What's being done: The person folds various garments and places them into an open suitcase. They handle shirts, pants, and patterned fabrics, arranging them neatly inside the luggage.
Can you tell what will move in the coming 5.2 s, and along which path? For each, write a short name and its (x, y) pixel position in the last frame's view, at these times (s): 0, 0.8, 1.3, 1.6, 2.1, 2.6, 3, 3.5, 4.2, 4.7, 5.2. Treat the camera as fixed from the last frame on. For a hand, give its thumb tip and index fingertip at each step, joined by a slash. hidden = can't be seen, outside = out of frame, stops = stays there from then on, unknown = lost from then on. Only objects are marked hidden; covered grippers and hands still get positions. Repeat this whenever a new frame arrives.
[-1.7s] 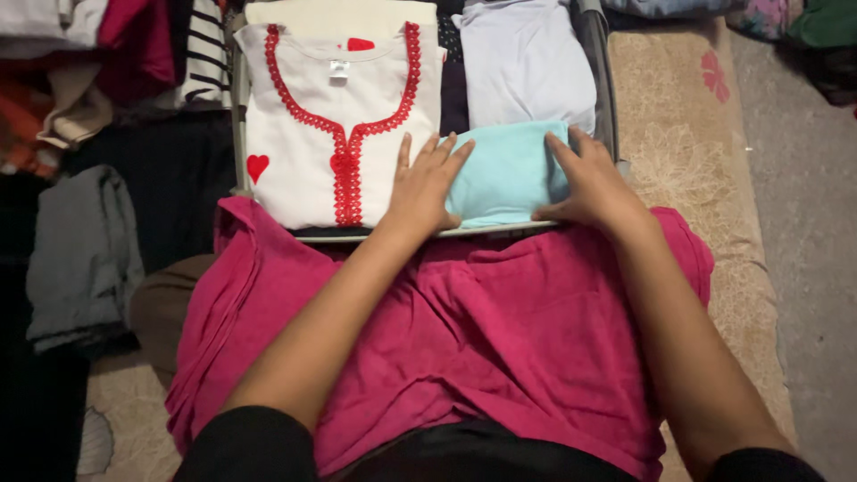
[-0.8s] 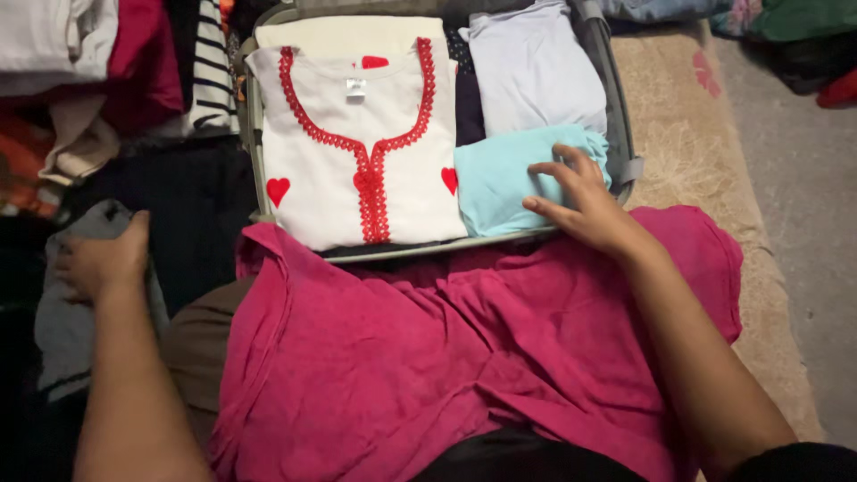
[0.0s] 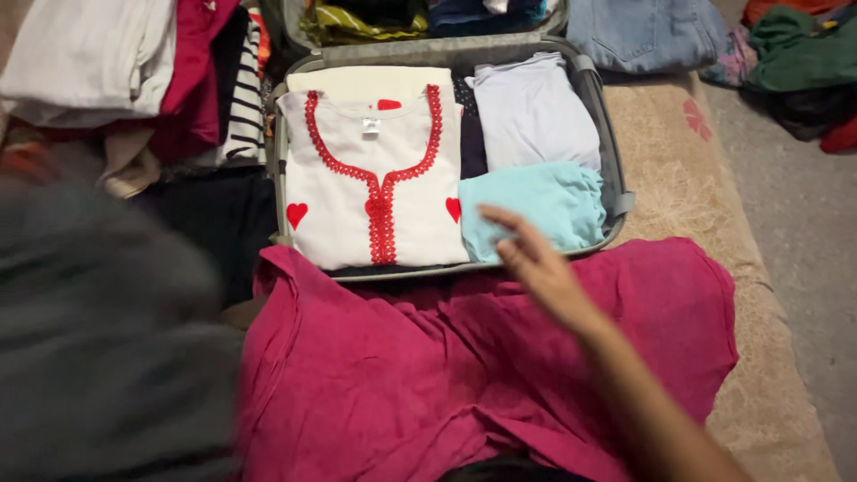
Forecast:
gray folded pants: (107, 328) (475, 331) (499, 227) (499, 172) (505, 174) (509, 156) (508, 172) (509, 182) (506, 182) (508, 180) (502, 195)
left hand: (253, 335)/(271, 314) (431, 301)/(441, 285) (454, 209)/(458, 197) (452, 182)/(436, 174) (484, 234)/(424, 190) (465, 195)/(429, 157) (498, 180)/(491, 146) (516, 235)/(484, 165) (495, 261)/(489, 157) (483, 270)/(502, 166) (378, 268)/(351, 220)
right hand: (502, 245)/(484, 212) (545, 273)/(486, 281) (574, 249)/(566, 218) (547, 195)/(571, 172) (547, 209)/(585, 167) (553, 179)/(583, 134) (511, 178)/(514, 140) (522, 221)/(529, 151) (551, 246)/(525, 158) (544, 254)/(504, 153) (536, 234)/(535, 186)

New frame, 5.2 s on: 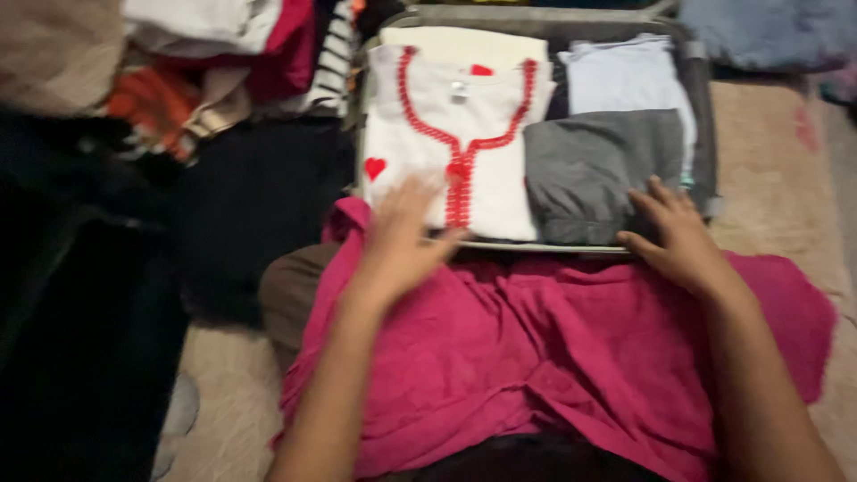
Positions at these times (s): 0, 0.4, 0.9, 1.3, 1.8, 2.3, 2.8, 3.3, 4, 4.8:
black folded garment: (261, 201) (261, 201) (261, 201) (284, 197) (331, 193) (563, 271) (593, 327) (530, 281) (586, 279) (610, 112)
left hand: (457, 239)/(442, 187) (323, 224)/(282, 182) (260, 196)/(267, 196) (200, 208)/(236, 194) (249, 219)/(285, 179) (543, 389)/(572, 305) (487, 288)/(508, 237) (467, 246)/(504, 250) (531, 241)/(549, 243) (558, 60)/(581, 83)
right hand: (624, 243)/(636, 192) (615, 245)/(642, 197) (611, 244)/(639, 197) (612, 246)/(641, 200) (478, 303)/(497, 213) (673, 245)/(612, 213) (678, 260)/(630, 248) (654, 270)/(561, 278) (606, 294)/(598, 245) (651, 117)/(662, 102)

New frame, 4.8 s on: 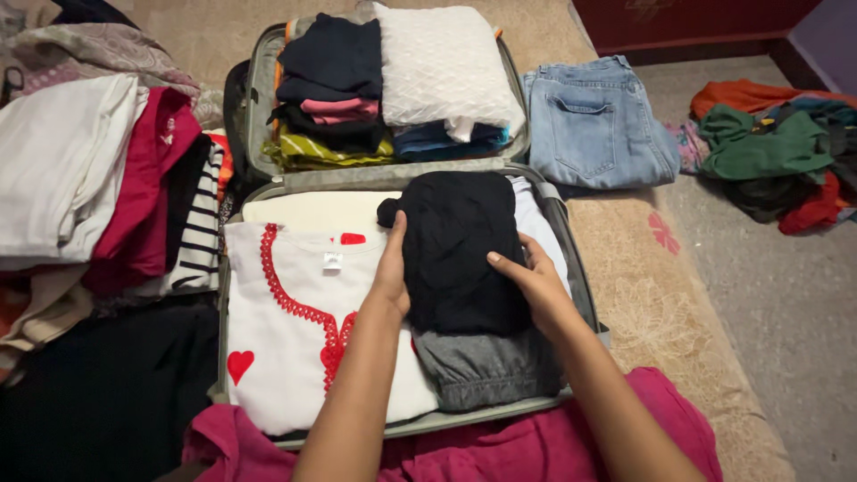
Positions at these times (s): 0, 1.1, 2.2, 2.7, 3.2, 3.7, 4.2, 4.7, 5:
black folded garment: (459, 252) (470, 223) (463, 223) (481, 226) (461, 232) (460, 233) (455, 254) stops
second black garment: (107, 388) (107, 388) (107, 388) (107, 388) (107, 388) (107, 388) (107, 388) (120, 415) (127, 400)
left hand: (398, 215)/(431, 220) (427, 245)/(369, 189) (443, 259)/(451, 198) (439, 211)/(427, 184) (468, 226)/(443, 198) (486, 240)/(441, 197) (219, 332)/(182, 309) (150, 362)/(149, 355) (73, 383)/(92, 372)
right hand: (493, 257)/(504, 231) (548, 211)/(559, 200) (511, 246)/(479, 194) (529, 170)/(521, 158) (463, 206)/(475, 191) (485, 212)/(489, 184) (522, 312)/(534, 255) (496, 376)/(505, 319) (498, 377)/(510, 319)

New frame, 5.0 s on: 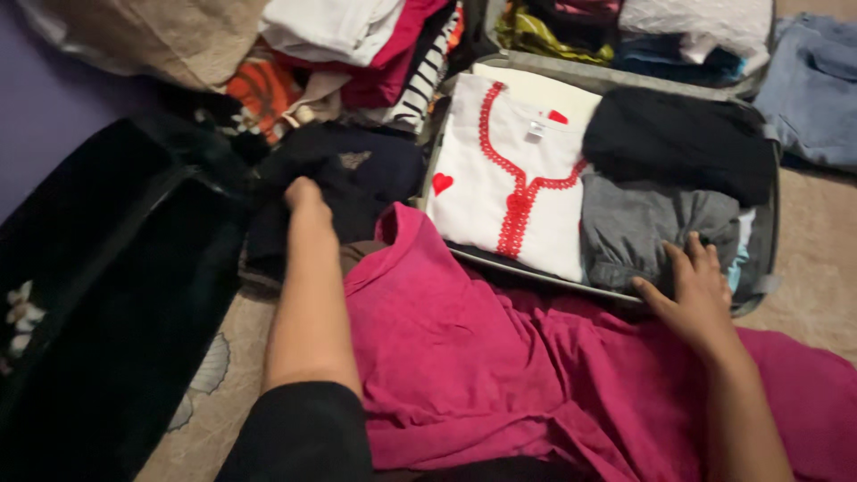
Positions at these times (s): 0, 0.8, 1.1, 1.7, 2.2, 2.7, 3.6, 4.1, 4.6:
second black garment: (315, 201) (598, 315) (619, 362) (619, 367) (540, 330) (565, 332) (575, 370) (580, 367) (584, 387)
left hand: (299, 165)/(307, 166) (658, 398)/(691, 340) (597, 307)/(584, 239) (523, 279)/(567, 289) (528, 283)/(560, 270) (509, 268)/(578, 282) (492, 259)/(557, 269) (517, 275)/(562, 272) (561, 335)/(573, 277)
right hand: (636, 285)/(669, 242) (635, 292)/(603, 272) (704, 379)/(665, 349) (751, 337)/(711, 312) (519, 274)/(557, 242) (629, 317)/(695, 255) (679, 344)/(651, 333) (583, 389)/(615, 374) (610, 357)/(606, 292)

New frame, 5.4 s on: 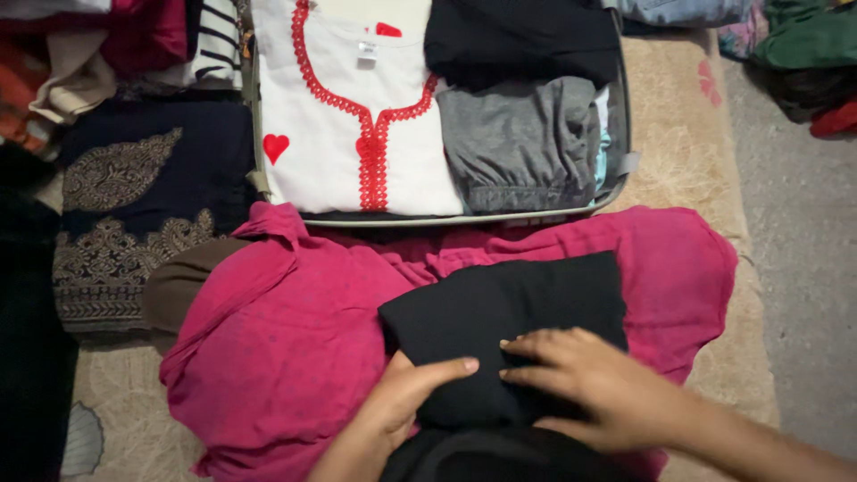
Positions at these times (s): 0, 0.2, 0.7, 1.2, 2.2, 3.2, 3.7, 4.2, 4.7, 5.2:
second black garment: (509, 335) (512, 343) (549, 235) (529, 162) (531, 147) (523, 152) (521, 158) (531, 155) (527, 150) (523, 160)
left hand: (464, 363)/(462, 332) (469, 386)/(465, 334) (491, 255)/(394, 108) (472, 136)/(413, 85) (532, 196)/(563, 107) (534, 119)/(531, 89) (514, 97)/(473, 76) (510, 102)/(472, 69) (531, 57)/(501, 1) (524, 80)/(498, 25)
right hand: (538, 428)/(501, 371) (548, 348)/(496, 262) (584, 222)/(542, 222) (556, 113)/(544, 91) (594, 101)/(638, 38) (531, 80)/(538, 62) (555, 89)/(576, 91) (578, 87)/(593, 76) (531, 34)/outside (527, 54)/(561, 17)

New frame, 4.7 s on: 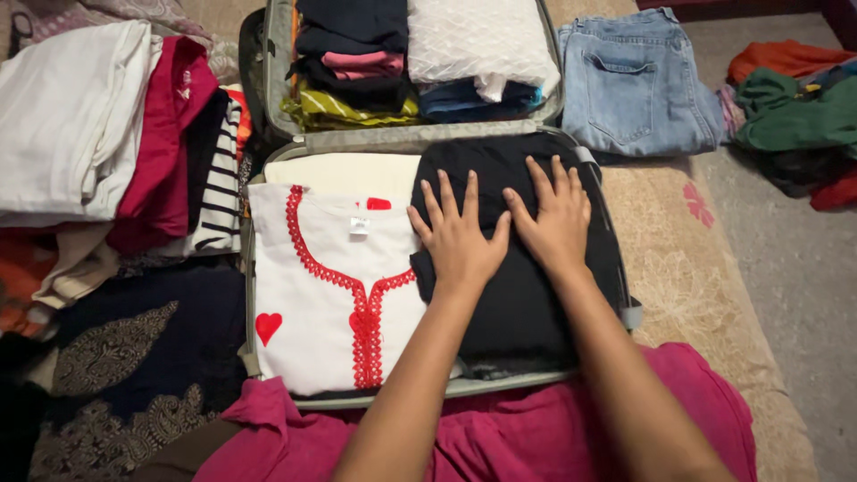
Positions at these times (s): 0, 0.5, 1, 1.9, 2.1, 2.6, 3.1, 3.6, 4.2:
second black garment: (516, 288) (514, 290) (540, 274) stops
navy shawl with gold pattern: (141, 368) (141, 368) (141, 368) (187, 361) (174, 376) (163, 397) (22, 459) outside outside
left hand: (505, 215)/(469, 171) (503, 226)/(471, 181) (318, 339)/(296, 304) (200, 278)/(210, 262) (168, 312)/(178, 292) (163, 373)/(169, 332) (50, 412)/(8, 388) outside outside
right hand: (503, 192)/(527, 156) (503, 204)/(530, 167) (556, 254)/(565, 214) (556, 272)/(566, 235) (556, 272)/(567, 235) (554, 272)/(565, 236) (555, 274)/(570, 241) outside/(494, 416) outside/(451, 439)

